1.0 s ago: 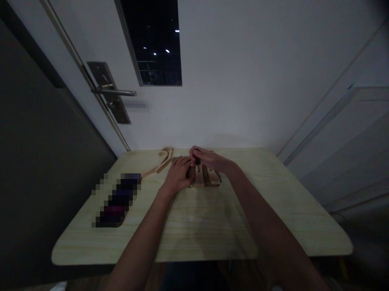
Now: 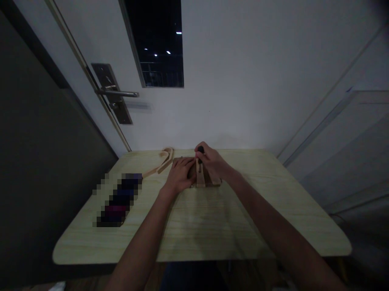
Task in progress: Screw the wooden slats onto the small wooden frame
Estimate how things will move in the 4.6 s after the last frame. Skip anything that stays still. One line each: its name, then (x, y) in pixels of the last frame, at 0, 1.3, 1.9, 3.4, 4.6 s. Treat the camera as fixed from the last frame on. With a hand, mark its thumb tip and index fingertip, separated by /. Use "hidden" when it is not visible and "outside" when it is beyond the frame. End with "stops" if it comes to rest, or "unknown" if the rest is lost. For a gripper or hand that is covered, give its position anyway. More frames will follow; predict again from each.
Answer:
right hand: (195, 153)/(195, 153) (189, 158)/(199, 156) (191, 152)/(197, 149) (198, 153)/(198, 153) (198, 155)/(204, 154)

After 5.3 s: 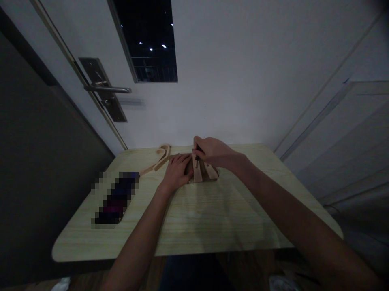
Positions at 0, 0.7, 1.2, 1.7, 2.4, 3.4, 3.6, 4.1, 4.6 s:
right hand: (195, 151)/(195, 149) (194, 149)/(199, 148) (196, 144)/(203, 147) (200, 153)/(198, 152) (195, 148)/(203, 147) (195, 153)/(200, 149) (193, 151)/(200, 150) (193, 146)/(198, 141) (194, 148)/(193, 146)

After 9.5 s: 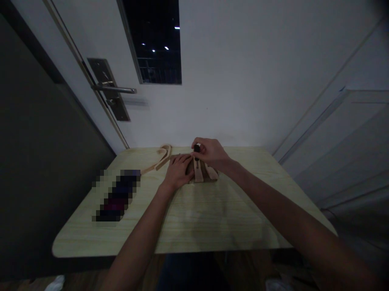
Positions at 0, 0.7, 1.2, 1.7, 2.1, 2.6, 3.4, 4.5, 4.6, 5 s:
right hand: (190, 154)/(192, 150) (199, 150)/(199, 148) (187, 145)/(201, 148) (195, 147)/(195, 147) (201, 152)/(194, 153) (197, 152)/(199, 147) (195, 149)/(202, 150) (194, 149)/(196, 151) (194, 148)/(195, 149) (190, 147)/(198, 149)

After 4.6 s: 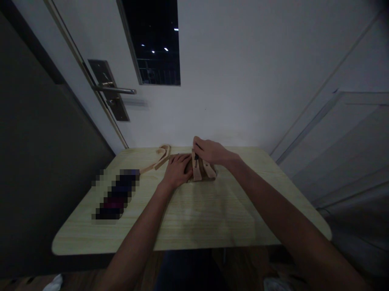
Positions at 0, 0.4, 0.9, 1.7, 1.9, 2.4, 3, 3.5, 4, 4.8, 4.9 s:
small black-handled screwdriver: (197, 153) (198, 150) (198, 150) (199, 144) (199, 144) (200, 144) (199, 144) (201, 144) (197, 146) stops
right hand: (192, 147)/(194, 148) (188, 146)/(196, 148) (197, 150)/(192, 145) (197, 146)/(195, 141) (197, 146)/(195, 141) (198, 146)/(197, 142) (197, 146)/(196, 142) (193, 147)/(197, 144) (196, 144)/(189, 142) stops

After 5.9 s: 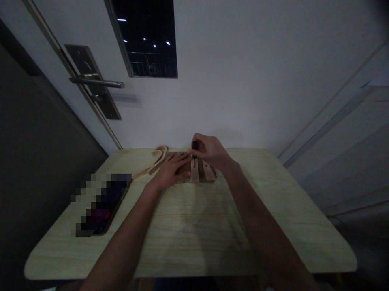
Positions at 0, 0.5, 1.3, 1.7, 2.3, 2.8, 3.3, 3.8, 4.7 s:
right hand: (187, 150)/(193, 148) (197, 148)/(186, 139) (193, 150)/(185, 146) (189, 150)/(181, 147) (190, 148)/(183, 139) (187, 149)/(187, 148) (194, 151)/(186, 146) (192, 150)/(192, 151) (189, 152)/(192, 151)

